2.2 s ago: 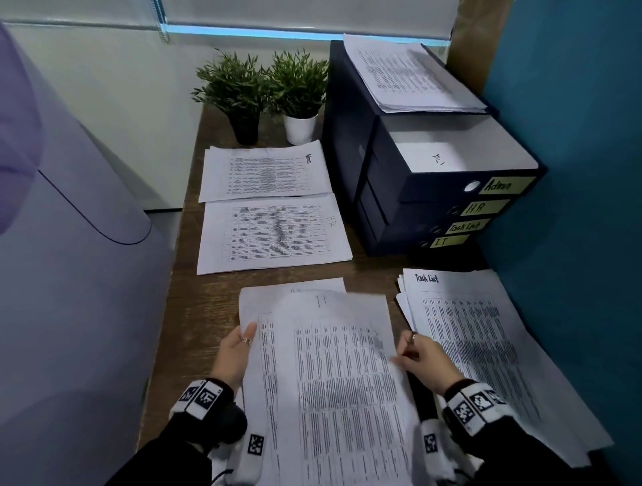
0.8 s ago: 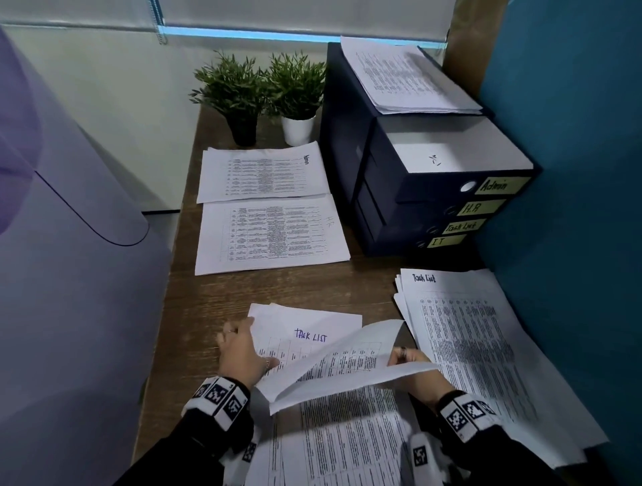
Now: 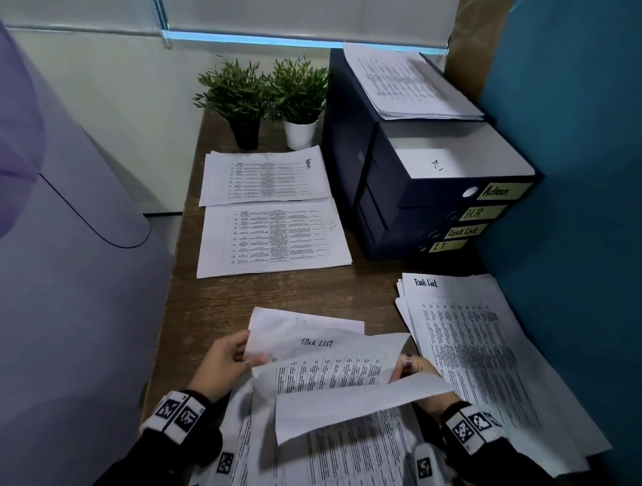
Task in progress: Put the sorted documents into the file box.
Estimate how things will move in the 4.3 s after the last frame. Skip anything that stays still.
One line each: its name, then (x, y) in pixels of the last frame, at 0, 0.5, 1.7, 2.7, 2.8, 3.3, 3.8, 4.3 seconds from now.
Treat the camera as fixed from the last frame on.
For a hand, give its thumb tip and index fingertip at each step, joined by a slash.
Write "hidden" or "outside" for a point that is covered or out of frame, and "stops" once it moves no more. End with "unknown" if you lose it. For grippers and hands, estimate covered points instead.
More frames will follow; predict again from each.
printed sheets marked IT: (346, 426) (323, 408) (332, 384) (330, 368) (221, 303) (193, 247) (282, 353) (306, 275)
left hand: (269, 363)/(270, 348) (260, 348)/(261, 343) (255, 316)/(269, 320) (187, 320)/(212, 290) (160, 297)/(189, 265) (108, 220)/(88, 177) (242, 330)/(222, 295) (272, 277)/(255, 259)
right hand: (391, 384)/(395, 383) (357, 361)/(367, 358) (365, 361)/(367, 344) (373, 340)/(382, 327) (373, 336)/(387, 320) (373, 274)/(365, 267) (345, 303)/(315, 302) (344, 295)/(345, 275)

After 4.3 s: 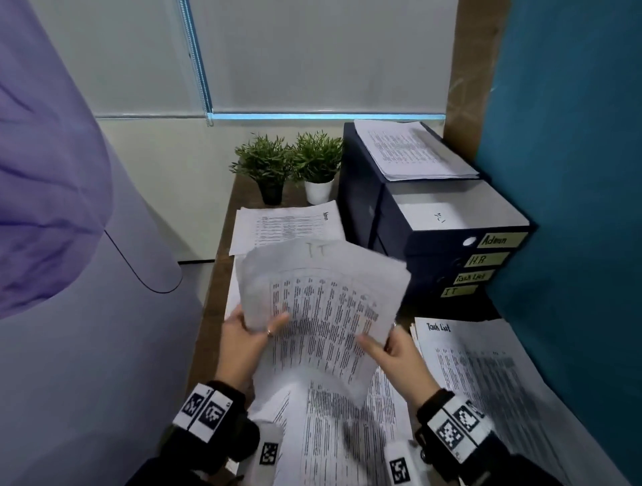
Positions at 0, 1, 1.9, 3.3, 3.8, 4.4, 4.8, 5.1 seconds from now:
printed sheets marked IT: (321, 316) (409, 138) (415, 150) stops
loose printed sheets marked HR: (341, 436) (341, 436) (341, 436) (339, 428) (364, 411) (299, 350) (287, 251) (321, 300)
printed sheet marked Task List: hidden hidden hidden (341, 345) (309, 404) stops
left hand: (291, 317)/(278, 301) (377, 152)/(370, 147) (316, 258)/(311, 244) (269, 398)/(272, 387) (248, 373)/(257, 360) (268, 345)/(255, 289) (215, 228)/(169, 184) (287, 311)/(280, 290)
right hand: (354, 334)/(355, 316) (458, 154)/(470, 142) (470, 149)/(472, 137) (382, 397)/(386, 394) (403, 382)/(406, 378) (345, 310)/(346, 300) (347, 247)/(373, 214) (338, 300)/(340, 286)

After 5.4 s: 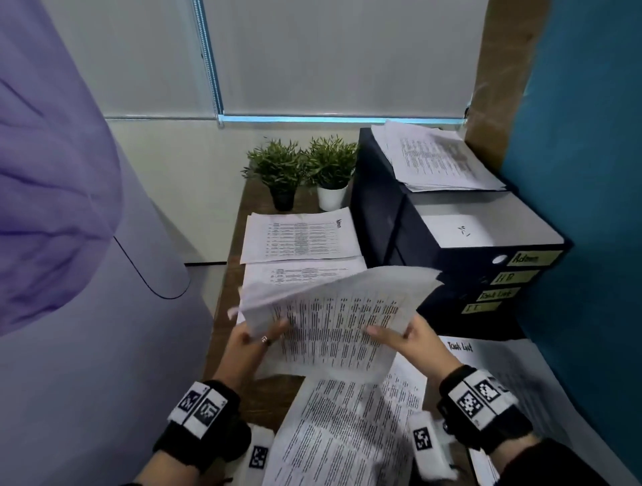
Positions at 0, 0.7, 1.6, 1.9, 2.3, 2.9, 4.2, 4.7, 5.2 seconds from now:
loose printed sheets marked HR: (336, 326) (333, 312) (305, 299) (305, 299) (305, 299) (305, 299) hidden hidden hidden
printed sheet marked Task List: (346, 426) (346, 426) (343, 407) (362, 426) (379, 435) (528, 444) hidden hidden hidden
paper stack marked Admin: (300, 236) (300, 236) (300, 236) (300, 236) (300, 236) (300, 236) (301, 235) (296, 237) (316, 196)
left hand: (298, 319)/(292, 315) (253, 366)/(244, 373) (287, 391)/(270, 358) (319, 405)/(304, 364) (325, 398)/(334, 398) (436, 414)/(440, 401) (291, 328)/(275, 301) (290, 331)/(270, 304) (278, 267)/(235, 253)
right hand: (367, 328)/(364, 309) (347, 328)/(349, 331) (388, 362)/(389, 363) (401, 388)/(400, 381) (405, 403)/(419, 375) (555, 391)/(554, 383) (341, 249)/(343, 248) (338, 249)/(350, 246) (367, 194)/(371, 197)

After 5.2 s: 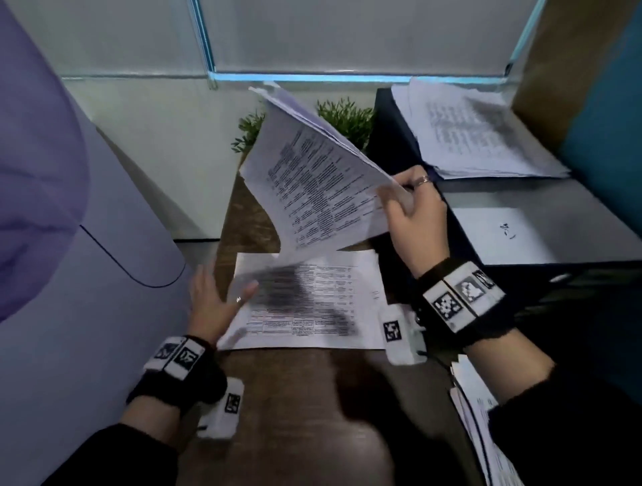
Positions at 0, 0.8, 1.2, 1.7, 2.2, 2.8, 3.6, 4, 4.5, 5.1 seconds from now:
paper stack marked Admin: (316, 185) (373, 352) (348, 332) (365, 361) (345, 357) (366, 371) (361, 368) (379, 361) (378, 392) (598, 317)
left hand: (265, 280)/(216, 254) (338, 384)/(316, 345) (314, 367)/(306, 350) (260, 394)/(268, 376) (291, 396)/(281, 379) (259, 386)/(270, 385) (318, 388)/(312, 372) (337, 402)/(332, 379) (294, 360)/(327, 363) (301, 429)/(279, 376)
right hand: (385, 188)/(391, 193) (414, 383)/(415, 338) (398, 376)/(408, 327) (447, 321)/(446, 301) (430, 400)/(436, 386) (458, 364)/(513, 298) (412, 395)/(416, 370) (410, 427)/(412, 381) (472, 356)/(452, 356) outside

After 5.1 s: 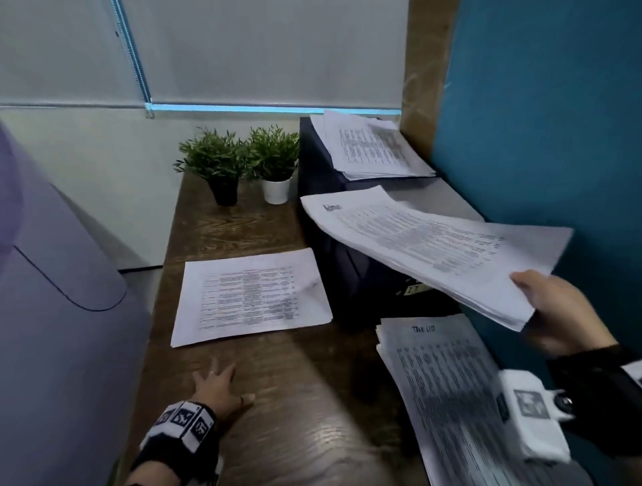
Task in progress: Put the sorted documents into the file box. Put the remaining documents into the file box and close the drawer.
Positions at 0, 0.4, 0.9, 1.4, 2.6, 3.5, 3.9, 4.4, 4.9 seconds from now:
paper stack marked Admin: (431, 248) (451, 228) (417, 209) (401, 202) hidden hidden hidden hidden hidden
paper stack marked HR: (251, 296) (251, 296) (251, 296) (251, 296) (251, 296) (253, 293) (250, 287) (268, 288) (287, 315)
navy drawer labeled Admin: (396, 271) (396, 271) (396, 271) (396, 271) (395, 187) (391, 191) stops
left hand: (255, 395)/(232, 359) (250, 408)/(238, 362) (254, 412)/(237, 361) (252, 414)/(237, 362) (252, 413)/(236, 361) (223, 351)/(201, 330) (223, 350)/(201, 332) (208, 302)/(198, 295) (224, 336)/(222, 336)
right hand: (510, 269)/(510, 273) (500, 251)/(508, 249) (467, 223)/(456, 217) (430, 212)/(434, 208) (387, 198)/(385, 190) (307, 304)/(323, 294) (301, 289)/(302, 282) (331, 289)/(332, 277) (350, 287)/(377, 241)

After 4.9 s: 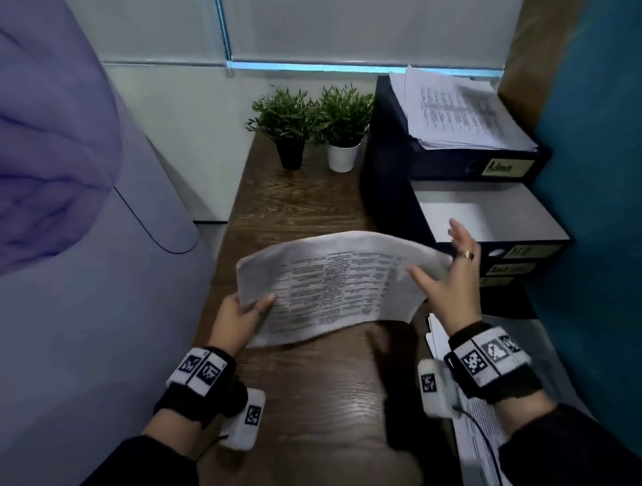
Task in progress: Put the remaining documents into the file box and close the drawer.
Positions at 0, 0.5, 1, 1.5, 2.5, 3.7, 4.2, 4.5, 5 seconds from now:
paper stack marked HR: (336, 286) (317, 241) (344, 282) (332, 297) (334, 304) (497, 209) (479, 209) (479, 209) hidden
navy drawer labeled HR: (497, 253) (497, 253) (497, 253) (497, 253) (497, 253) (497, 253) (496, 253) (490, 245) (459, 192)
left hand: (273, 294)/(271, 294) (250, 254)/(242, 246) (307, 310)/(306, 294) (269, 298)/(303, 272) (276, 315)/(275, 314) (306, 363)/(291, 306) stops
right hand: (407, 267)/(448, 222) (375, 239)/(370, 223) (375, 299)/(376, 284) (380, 263)/(376, 243) (404, 318)/(402, 310) (527, 230)/(520, 224) (513, 248)/(527, 231) (485, 258)/(483, 240) (449, 200)/(451, 194)

